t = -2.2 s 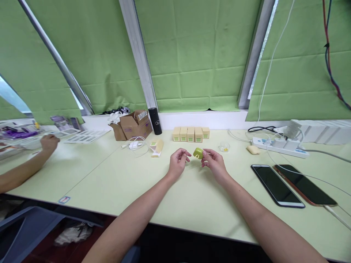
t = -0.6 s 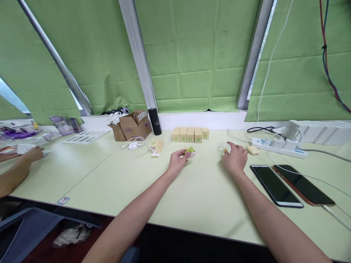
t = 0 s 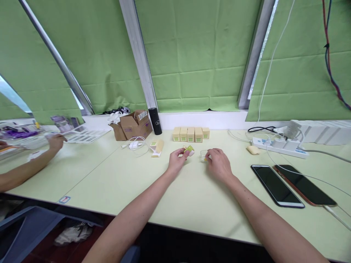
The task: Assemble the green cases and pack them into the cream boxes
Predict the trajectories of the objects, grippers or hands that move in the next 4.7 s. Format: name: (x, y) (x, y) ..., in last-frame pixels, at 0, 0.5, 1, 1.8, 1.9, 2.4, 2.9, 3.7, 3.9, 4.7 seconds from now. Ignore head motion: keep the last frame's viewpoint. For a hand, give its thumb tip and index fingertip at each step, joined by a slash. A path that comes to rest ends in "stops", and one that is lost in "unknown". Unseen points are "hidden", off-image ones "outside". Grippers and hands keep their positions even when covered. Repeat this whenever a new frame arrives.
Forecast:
clear plastic case shell with yellow spot: (204, 156) (196, 164) (204, 154) (197, 157) (197, 157) (197, 159) (193, 158) stops
right hand: (211, 158)/(206, 159) (198, 167)/(198, 159) (209, 150)/(199, 153) (198, 161)/(201, 149) (197, 162)/(201, 149) (197, 159)/(199, 150) (196, 159)/(198, 154) (196, 159)/(197, 155) (195, 159)/(197, 155) (194, 164)/(197, 152)

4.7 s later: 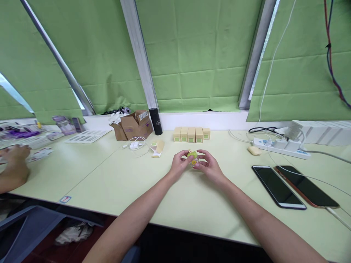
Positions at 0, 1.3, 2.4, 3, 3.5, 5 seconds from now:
green case piece: (192, 155) (197, 153) (203, 152) (199, 153) (196, 155) (193, 160)
clear plastic case shell with yellow spot: (194, 160) (197, 157) (203, 156) (199, 156) (197, 158) (193, 164)
left hand: (194, 155)/(193, 155) (197, 160)/(192, 151) (192, 157)/(192, 150) (196, 158)/(193, 149) (199, 163)/(196, 151) (194, 167)/(195, 157)
right hand: (195, 164)/(197, 152) (198, 158)/(200, 149) (206, 154)/(203, 151) (203, 155)/(205, 149) (199, 163)/(203, 148) (207, 158)/(207, 150)

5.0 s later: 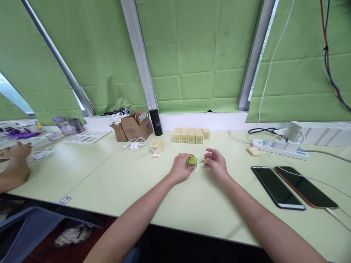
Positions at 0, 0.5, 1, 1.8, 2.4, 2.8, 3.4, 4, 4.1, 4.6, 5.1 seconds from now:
cream cardboard box: (159, 148) (159, 148) (158, 146) (166, 146) (180, 139) (193, 138) (208, 143) (195, 158) (195, 160) (197, 157) (186, 152)
left hand: (194, 167)/(195, 158) (179, 151)/(181, 150) (164, 148)/(162, 147) (171, 151)/(172, 147) (183, 152)/(184, 145) (194, 162)/(199, 150) (196, 168)/(203, 164) (193, 163)/(189, 148) (195, 166)/(190, 150) (190, 161)/(191, 157) (191, 158)/(185, 147)
right hand: (206, 159)/(207, 151) (206, 159)/(207, 151) (206, 159)/(206, 152) (205, 159)/(205, 152) (204, 157)/(204, 152) (200, 154)/(204, 147) (206, 152)/(208, 146) (205, 164)/(201, 153) (204, 164)/(200, 155) (206, 160)/(205, 147) (205, 159)/(204, 148)

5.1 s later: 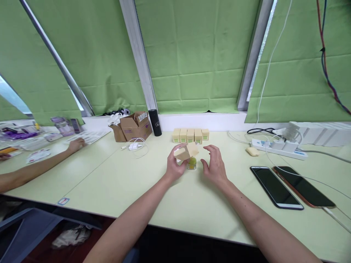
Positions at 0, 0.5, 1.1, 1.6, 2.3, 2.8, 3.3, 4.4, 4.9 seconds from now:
cream cardboard box: (185, 153) (183, 144) (190, 149) (193, 151) (194, 153) (194, 153) (194, 153) (195, 153) (192, 151)
left hand: (190, 159)/(184, 148) (182, 150)/(181, 143) (186, 153)/(180, 147) (185, 153)/(182, 146) (193, 159)/(190, 149) (191, 158)/(190, 149) (192, 158)/(191, 150) (196, 163)/(192, 146) (192, 159)/(188, 147)
right hand: (204, 160)/(204, 148) (204, 160)/(202, 148) (201, 163)/(196, 152) stops

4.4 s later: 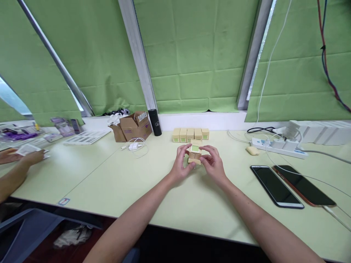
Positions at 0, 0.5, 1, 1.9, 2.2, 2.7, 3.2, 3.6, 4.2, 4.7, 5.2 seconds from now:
cream cardboard box: (195, 153) (192, 150) (191, 151) (191, 151) (191, 151) (191, 151) (192, 151) (191, 149) (191, 144) (182, 144) (181, 148)
left hand: (196, 163)/(192, 146) (192, 159)/(188, 147) (192, 158)/(187, 148) (192, 158)/(187, 149) (192, 157)/(188, 149) (192, 156)/(188, 148) (192, 155)/(188, 148) (191, 155)/(187, 148) (190, 155)/(184, 144) (185, 150)/(180, 145) (184, 151)/(178, 145)
right hand: (200, 156)/(200, 149) (199, 159)/(197, 150) (197, 161)/(196, 151) (197, 160)/(196, 152) (197, 159)/(196, 152) (197, 159)/(196, 153) (198, 158)/(196, 153) (198, 159)/(195, 151) (195, 165)/(190, 152) (194, 168)/(189, 152) (198, 165)/(194, 158)

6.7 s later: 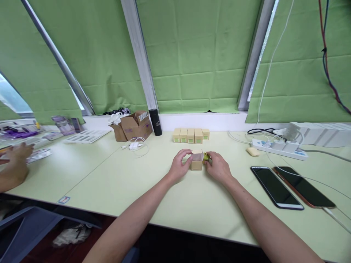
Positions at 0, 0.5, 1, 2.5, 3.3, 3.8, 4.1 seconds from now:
green case piece: (206, 156) (206, 156) (207, 156) (207, 147) (201, 153) (198, 159) (197, 159)
clear plastic case shell with yellow spot: (206, 160) (206, 160) (207, 160) (207, 151) (201, 157) (198, 161) (197, 162)
right hand: (207, 161)/(205, 155) (208, 161)/(205, 155) (208, 161)/(205, 155) (208, 151)/(207, 144) (203, 159)/(202, 152) (202, 164)/(200, 158) (201, 162)/(199, 160)

